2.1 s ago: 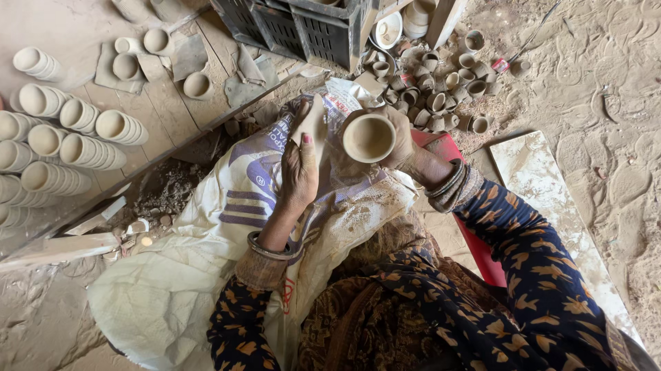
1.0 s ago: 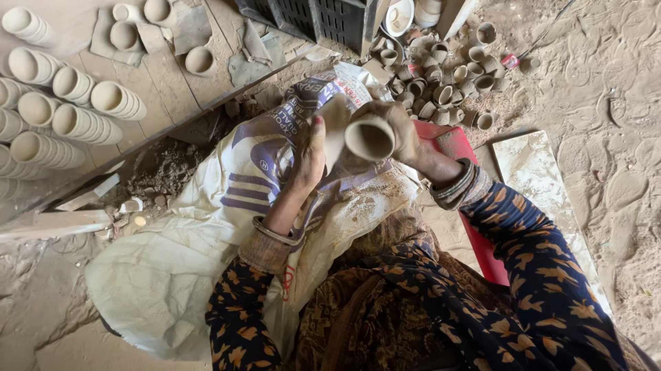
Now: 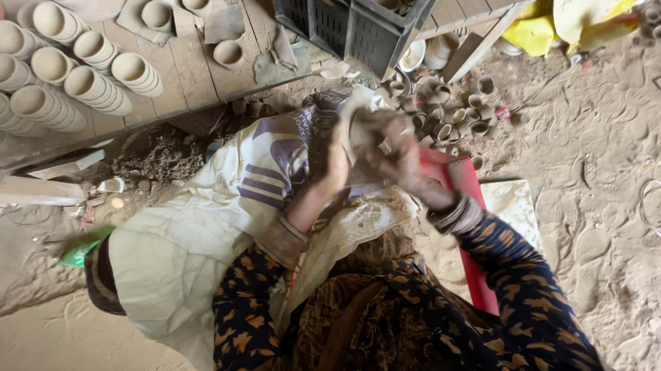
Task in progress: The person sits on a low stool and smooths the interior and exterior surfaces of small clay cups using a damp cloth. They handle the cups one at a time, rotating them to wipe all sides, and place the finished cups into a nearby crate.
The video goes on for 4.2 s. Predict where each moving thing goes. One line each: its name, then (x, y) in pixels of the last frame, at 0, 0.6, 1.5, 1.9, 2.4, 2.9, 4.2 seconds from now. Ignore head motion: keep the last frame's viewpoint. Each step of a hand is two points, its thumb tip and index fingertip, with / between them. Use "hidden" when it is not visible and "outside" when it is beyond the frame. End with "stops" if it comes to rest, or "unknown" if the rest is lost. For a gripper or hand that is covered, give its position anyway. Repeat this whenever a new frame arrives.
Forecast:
small clay cup: (369, 134) (371, 139) (416, 121) (381, 108) (377, 124) (382, 133) (400, 119)
folded beige smoothing cloth: (350, 118) (322, 127) (325, 115) (310, 133) (298, 131) (327, 141) (327, 155)
left hand: (324, 121)/(346, 104) (314, 143)/(319, 102) (299, 112)/(314, 101) (282, 123)/(295, 105) (300, 148)/(300, 132) (376, 156)/(385, 148) (322, 159)/(327, 154)
right hand: (368, 137)/(372, 117) (373, 136)/(381, 123) (420, 87)/(391, 115) (404, 98)/(371, 100) (398, 97)/(375, 106) (390, 102)/(367, 115) (417, 91)/(394, 94)

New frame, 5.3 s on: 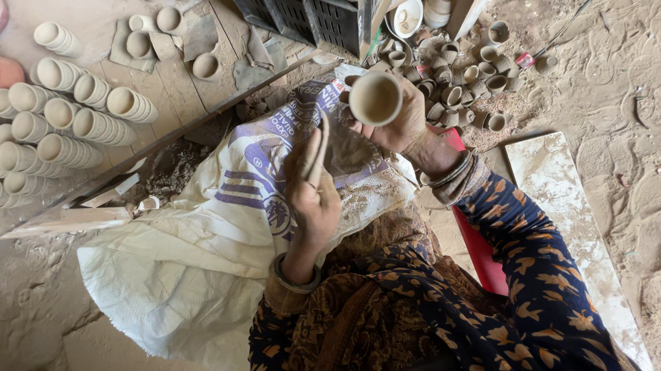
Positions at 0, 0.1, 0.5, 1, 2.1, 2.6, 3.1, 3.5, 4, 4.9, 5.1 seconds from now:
small clay cup: (376, 99) (364, 95) (363, 109) (377, 112) (371, 124) (370, 132) (388, 132) (396, 127) (388, 116) hidden hidden
folded beige smoothing cloth: (318, 149) (308, 147) (298, 151) (308, 151) (313, 137) (320, 151) (306, 164) (319, 170) (334, 168) (362, 151) (401, 149)
left hand: (314, 160)/(313, 133) (311, 160)/(308, 133) (301, 164)/(300, 137) (308, 167)/(308, 140) (370, 146)/(368, 136) (371, 148)/(371, 139) (302, 172)/(302, 139) (309, 183)/(309, 149) (323, 184)/(331, 151) (384, 215)/(426, 191) (397, 197)/(425, 158)
right hand: (393, 75)/(364, 82) (390, 71)/(360, 79) (385, 74)/(350, 88) (391, 78)/(358, 90) (371, 106)/(359, 103) (362, 120)/(358, 118) (384, 114)/(367, 122) (389, 96)/(371, 130) (403, 90)/(367, 109) (397, 149)/(377, 147) (372, 152)/(361, 144)

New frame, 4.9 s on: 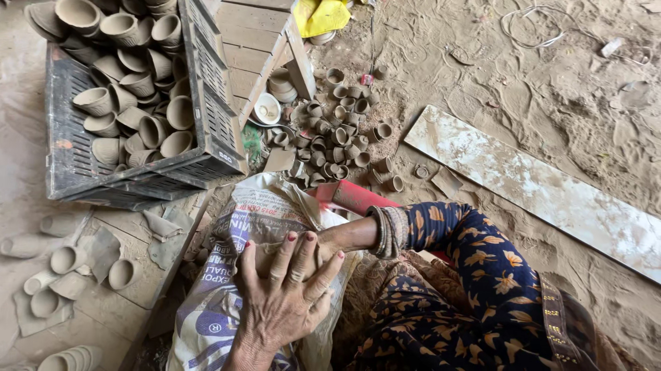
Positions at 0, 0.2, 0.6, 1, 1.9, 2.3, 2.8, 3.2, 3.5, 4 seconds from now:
small clay cup: hidden hidden hidden (287, 263) (287, 264) (296, 263) (306, 261) (313, 260) (314, 155) (297, 183)
folded beige smoothing cloth: (271, 258) (292, 239) (296, 256) (268, 255) (294, 280) (303, 265) (293, 258) (302, 225) (223, 236) (233, 237)
left hand: (330, 285)/(335, 251) (321, 270)/(309, 235) (349, 282)/(352, 254) (267, 258)/(262, 226) (298, 254)/(271, 240) (301, 250)/(291, 226) (344, 246)/(330, 213) (286, 209)/(304, 199) (226, 225)/(234, 223) (222, 235)/(224, 208)
right hand: (310, 218)/(298, 225) (295, 234)/(286, 231) (314, 240)/(306, 237) (288, 265)/(288, 248) (288, 258)/(268, 234) (302, 247)/(292, 230) (316, 239)/(309, 225) (312, 259)/(304, 245) (323, 149)/(312, 136) (300, 195)/(292, 168)

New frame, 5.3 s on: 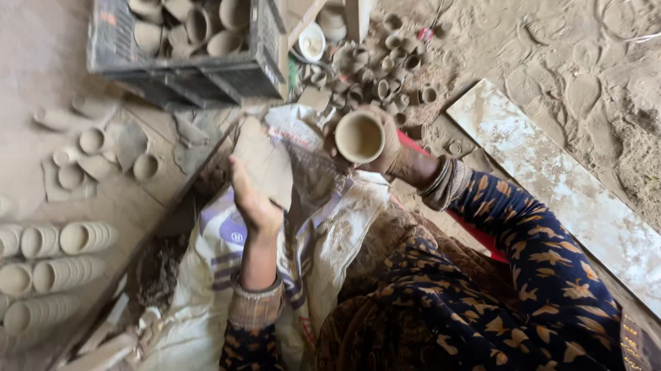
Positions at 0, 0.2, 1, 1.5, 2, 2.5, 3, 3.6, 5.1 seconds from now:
small clay cup: (359, 137) (359, 142) (344, 133) (339, 142) (341, 150) (341, 149) (340, 152) (353, 136) (336, 145)
folded beige smoothing cloth: (264, 162) (275, 165) (283, 160) (310, 158) (339, 170) (339, 170) (339, 170) (291, 170) (285, 160)
left hand: (236, 177)/(238, 151) (246, 169)/(256, 142) (248, 158)/(262, 141) (309, 164)/(301, 143) (346, 179)/(346, 160) (345, 180)/(345, 166) (338, 184)/(333, 171) (291, 180)/(293, 161) (332, 164)/(323, 150)
right hand: (360, 122)/(332, 138) (351, 107)/(339, 122) (345, 95)/(329, 117) (348, 111)/(328, 123) (336, 137)/(326, 142) (337, 137)/(331, 139) (335, 145)/(328, 138) (355, 108)/(335, 136) (331, 117)/(325, 135)

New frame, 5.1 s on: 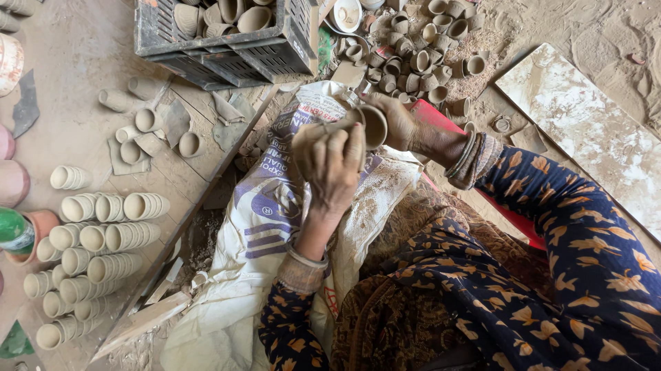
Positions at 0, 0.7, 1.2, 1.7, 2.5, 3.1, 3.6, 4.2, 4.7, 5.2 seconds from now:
small clay cup: (369, 127) (367, 136) (367, 126) (375, 128) (362, 132) (366, 142) (363, 135) (373, 138) (376, 138) (381, 138)
folded beige smoothing cloth: (315, 139) (327, 149) (307, 141) (330, 144) (324, 151) (335, 157) (332, 152) (363, 151) (369, 155) (374, 154)
left hand: (362, 146)/(353, 131) (373, 159)/(366, 149) (308, 156)/(317, 144) (330, 152)/(334, 129) (363, 162)/(357, 150) (370, 155)/(365, 146) (371, 152)/(369, 143) (369, 151)/(365, 138) (373, 155)/(375, 144) (378, 153)/(384, 147)
right hand: (365, 97)/(358, 116) (365, 123)/(364, 124) (371, 99)/(360, 109) (372, 95)/(363, 111) (358, 120)/(353, 124) (374, 133)/(367, 135) (373, 138)/(365, 137) (369, 137)/(362, 123) (373, 134)/(366, 126) (374, 134)/(367, 128)

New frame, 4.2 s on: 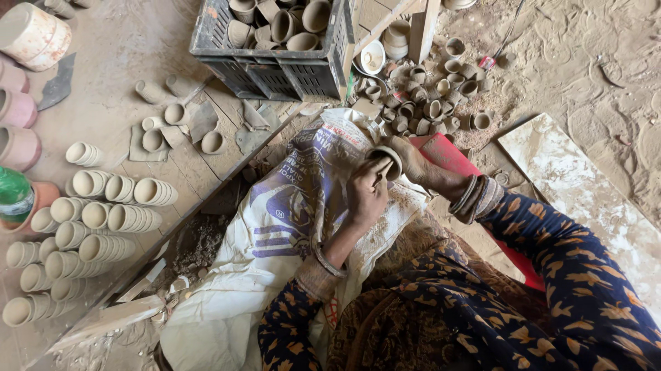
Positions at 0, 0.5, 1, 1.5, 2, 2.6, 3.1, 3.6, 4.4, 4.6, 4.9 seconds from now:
small clay cup: (386, 161) (388, 161) (393, 162) (380, 162) (408, 144) (379, 129) (397, 139) (361, 145) (371, 144) (362, 153) (365, 148)
folded beige smoothing cloth: (378, 169) (383, 174) (386, 175) (372, 169) (342, 142) (338, 152) (338, 150) (363, 180) (342, 150) (349, 162) (361, 179)
left hand: (383, 170)/(382, 158) (387, 174)/(391, 164) (390, 174)/(396, 169) (372, 177)/(377, 173) (343, 149)/(348, 130) (336, 153)/(339, 146) (339, 152)/(339, 141) (340, 151)/(351, 137) (334, 151)/(334, 133) (335, 152)/(344, 133) (340, 151)/(349, 137)
right hand: (383, 159)/(378, 145) (386, 157)/(380, 149) (387, 157)/(381, 151) (385, 163)/(376, 156) (408, 126)/(392, 150) (397, 105)/(364, 121) (401, 110)/(384, 140) (361, 172)/(365, 123) (367, 167)/(370, 118) (363, 179)/(361, 130) (367, 174)/(366, 121)

